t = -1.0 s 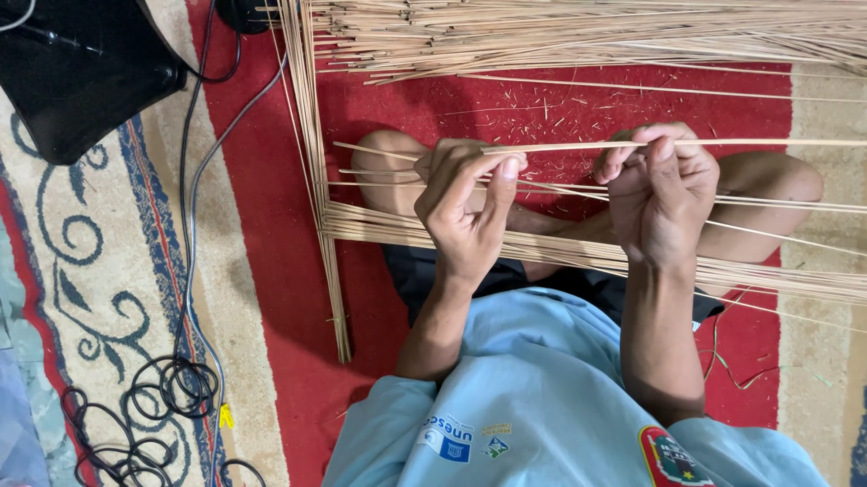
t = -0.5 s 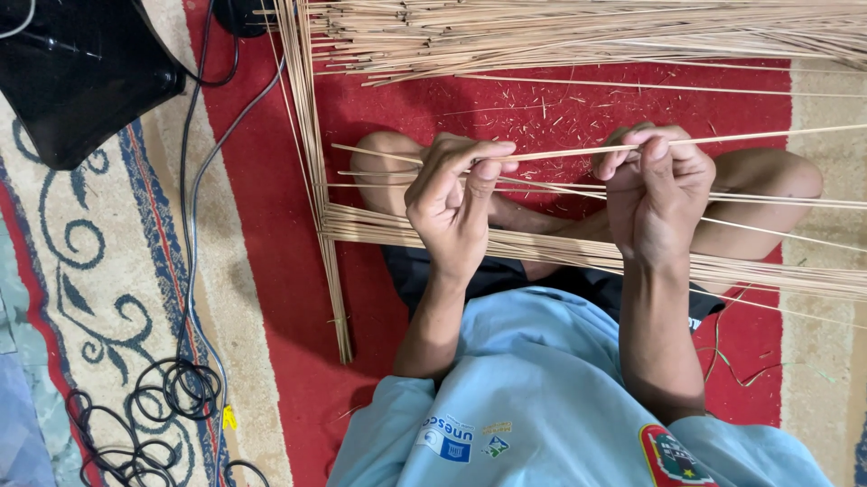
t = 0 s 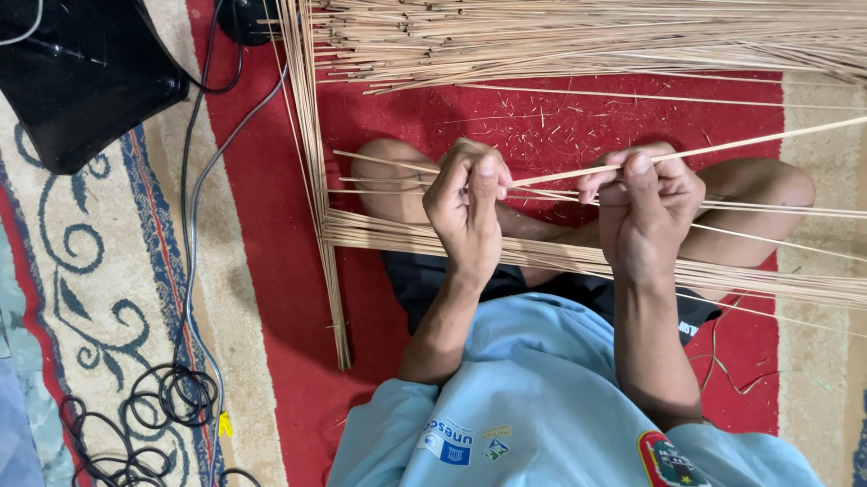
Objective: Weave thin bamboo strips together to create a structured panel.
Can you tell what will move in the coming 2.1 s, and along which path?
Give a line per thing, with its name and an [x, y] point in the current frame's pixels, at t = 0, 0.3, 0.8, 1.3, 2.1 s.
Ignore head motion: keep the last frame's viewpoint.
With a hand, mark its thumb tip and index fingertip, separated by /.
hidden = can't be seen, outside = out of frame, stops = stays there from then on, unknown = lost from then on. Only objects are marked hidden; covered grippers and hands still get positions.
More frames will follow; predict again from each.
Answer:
left hand: [489, 163]/[509, 185] [464, 172]/[498, 180] [475, 176]/[509, 173] [515, 183]/[514, 145] [494, 159]/[509, 156]
right hand: [641, 156]/[619, 162] [632, 162]/[608, 167] [636, 157]/[612, 160] [668, 145]/[638, 148] [664, 141]/[635, 145]

